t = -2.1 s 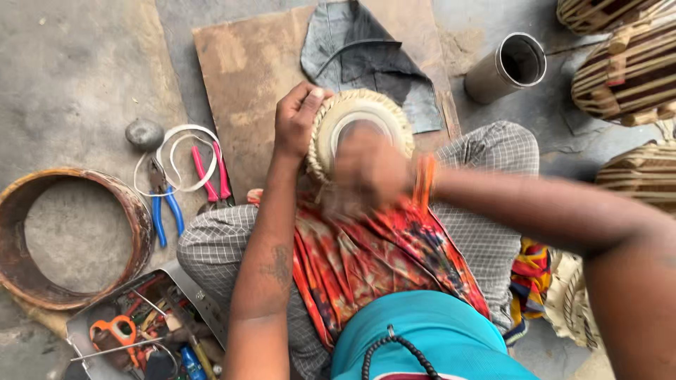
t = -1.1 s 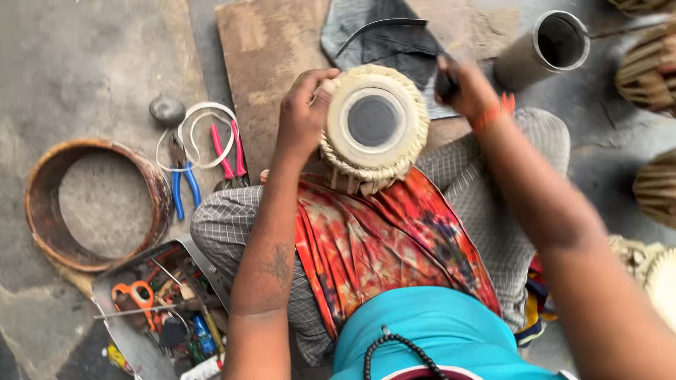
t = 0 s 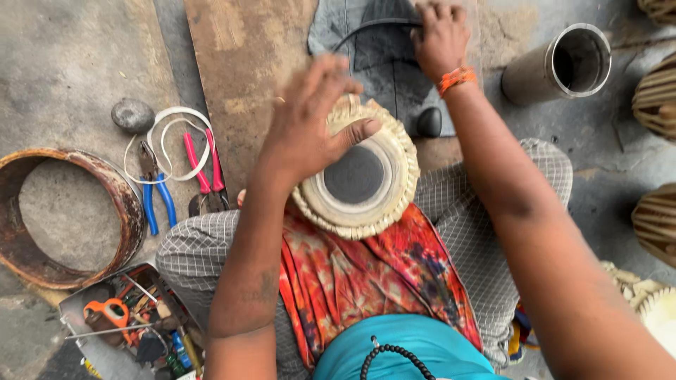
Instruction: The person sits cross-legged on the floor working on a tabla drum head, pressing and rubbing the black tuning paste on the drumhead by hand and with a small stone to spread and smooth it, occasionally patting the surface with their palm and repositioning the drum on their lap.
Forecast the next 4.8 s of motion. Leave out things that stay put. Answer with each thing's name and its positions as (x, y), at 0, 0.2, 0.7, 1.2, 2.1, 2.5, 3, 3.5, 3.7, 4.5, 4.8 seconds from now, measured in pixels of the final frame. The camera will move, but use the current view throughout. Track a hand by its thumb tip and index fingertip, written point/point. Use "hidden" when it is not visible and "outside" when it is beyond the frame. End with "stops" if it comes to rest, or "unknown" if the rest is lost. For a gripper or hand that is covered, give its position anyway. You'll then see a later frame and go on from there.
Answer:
grey cloth with black paste: (378, 58) (371, 45) (380, 48) (385, 57) stops
curved dark scraping blade: (375, 23) (363, 21) (318, 62) stops
left hand: (386, 132)/(359, 94) (361, 120)/(349, 102) (360, 121)/(351, 105) (358, 120)/(351, 105) (357, 110)/(346, 109) (331, 102)/(310, 108) (344, 97)/(355, 89) (348, 96)/(355, 87) (348, 98)/(353, 90) (334, 108)/(338, 93) (334, 116)/(341, 105)
right hand: (409, 44)/(411, 21) (398, 57)/(399, 47) (420, 20)/(428, 16) (414, 82)/(428, 36) (404, 68)/(425, 36) (458, 62)/(443, 57) (371, 230)/(363, 171) (351, 251)/(338, 184) (356, 244)/(347, 181) (411, 86)/(440, 41) (403, 76)/(435, 34)

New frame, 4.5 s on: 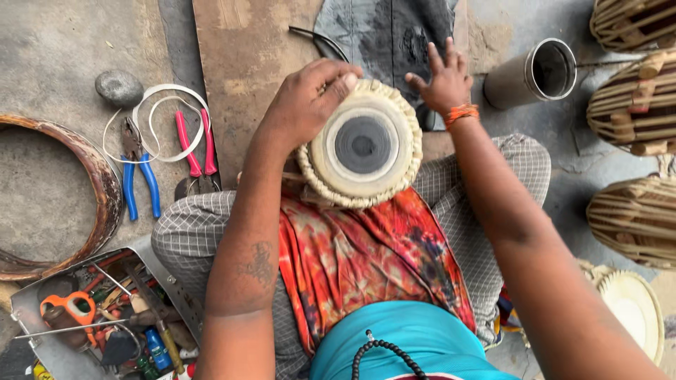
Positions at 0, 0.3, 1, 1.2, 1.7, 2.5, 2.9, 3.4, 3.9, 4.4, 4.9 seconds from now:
left hand: (354, 79)/(354, 68) (354, 86)/(358, 79) (353, 83)/(356, 76) (350, 77)/(348, 73) (345, 68)/(335, 70) (346, 78)/(338, 82) (354, 81)/(352, 78) (359, 78)/(357, 73) (358, 79)/(355, 75) (341, 72)/(324, 70) (369, 85)/(373, 78)
right hand: (406, 80)/(433, 41) (397, 71)/(428, 35) (410, 64)/(431, 37) (416, 85)/(435, 67) (396, 183)/(398, 130) (418, 64)/(436, 38) (422, 74)/(438, 70) (398, 189)/(390, 137) (369, 216)/(361, 157) (380, 192)/(379, 133) (376, 213)/(368, 154)

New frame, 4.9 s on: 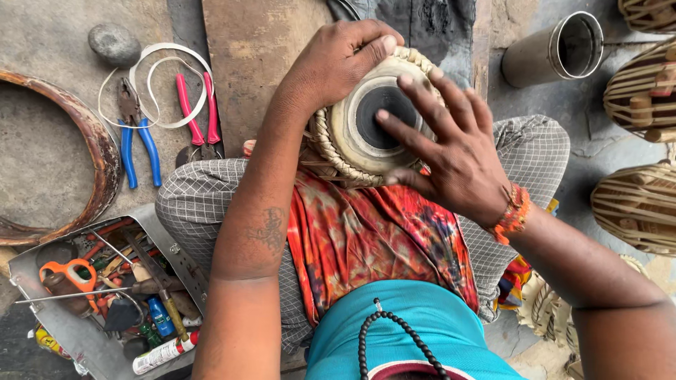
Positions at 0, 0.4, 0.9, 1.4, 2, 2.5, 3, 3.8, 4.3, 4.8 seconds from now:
left hand: (392, 44)/(395, 38) (389, 44)/(393, 42) (370, 35)/(348, 22) (390, 44)/(392, 44) (384, 42)/(383, 42) (382, 41)/(374, 15) (375, 43)/(369, 40) (387, 37)/(393, 32) (381, 40)/(382, 38) (351, 29)/(323, 23)
right hand: (392, 183)/(387, 119) (385, 180)/(383, 120) (397, 174)/(398, 109) (386, 189)/(383, 125) (387, 183)/(387, 121) (392, 186)/(390, 124) (382, 177)/(384, 122) (386, 169)/(386, 113) (383, 177)/(382, 121) (398, 153)/(400, 97)

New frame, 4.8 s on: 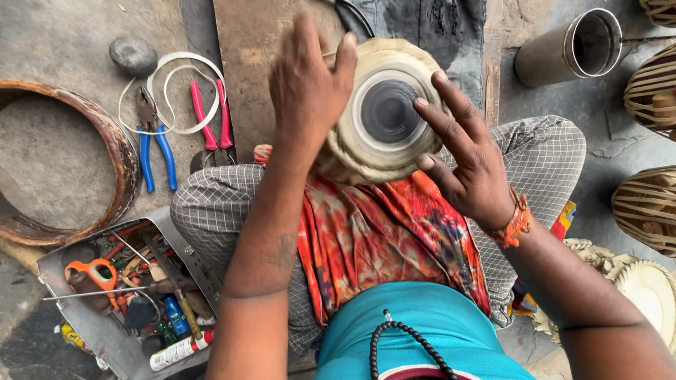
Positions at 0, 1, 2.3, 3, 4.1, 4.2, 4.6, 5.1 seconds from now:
small tabla drum with braided rim: (384, 112) (385, 116) (392, 115) (393, 114) (391, 126) (392, 124) (393, 127) (386, 118)
left hand: (359, 36)/(332, 30) (381, 41)/(376, 45) (398, 45)/(399, 39) (398, 45)/(396, 44) (399, 53)/(396, 35) (401, 51)/(403, 43) (395, 50)/(399, 48) (387, 39)/(370, 21)
right hand: (406, 158)/(407, 103) (392, 177)/(392, 117) (396, 180)/(391, 123) (403, 175)/(405, 116) (405, 186)/(404, 128) (401, 191)/(397, 133) (398, 183)/(402, 123) (401, 179)/(399, 120)

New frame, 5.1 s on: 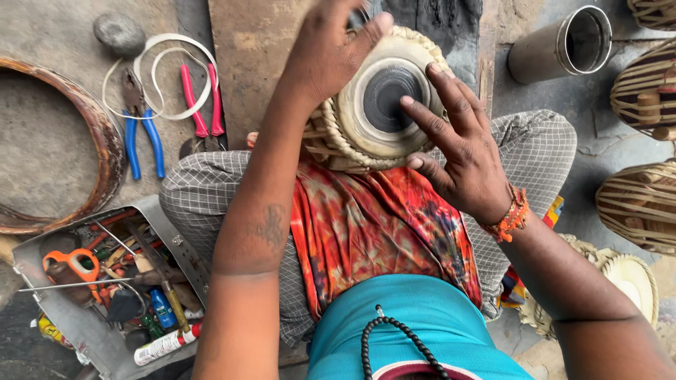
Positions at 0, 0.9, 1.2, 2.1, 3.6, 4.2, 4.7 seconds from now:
left hand: (388, 20)/(370, 2) (389, 26)/(385, 22) (373, 29)/(349, 22) (370, 24)/(343, 22) (391, 35)/(391, 27) (378, 27)/(355, 19) (400, 33)/(398, 25)
right hand: (399, 164)/(399, 104) (393, 149)/(397, 92) (401, 155)/(402, 101) (403, 156)/(403, 99) (390, 162)/(388, 108) (399, 160)/(402, 100) (393, 156)/(394, 101)

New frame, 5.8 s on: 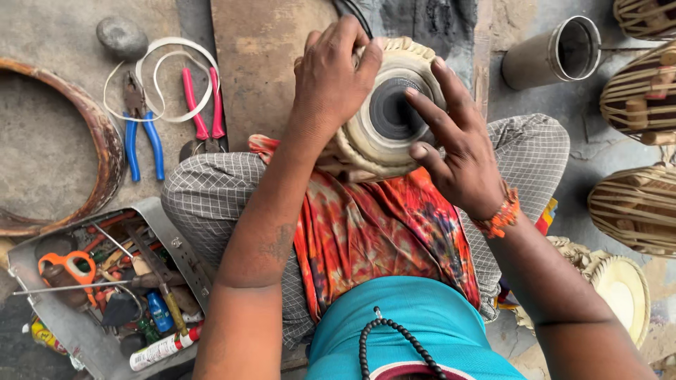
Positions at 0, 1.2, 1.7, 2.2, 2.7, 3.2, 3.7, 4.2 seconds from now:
left hand: (383, 40)/(362, 32) (388, 34)/(373, 25) (396, 40)/(401, 37) (388, 38)/(376, 31) (395, 46)/(393, 42) (378, 35)/(362, 38) (403, 45)/(398, 42) (374, 33)/(364, 38)
right hand: (402, 154)/(402, 101) (394, 176)/(392, 117) (394, 170)/(397, 109) (397, 178)/(394, 117) (392, 165)/(390, 113) (395, 164)/(400, 108) (388, 171)/(391, 116) (388, 163)/(396, 106)

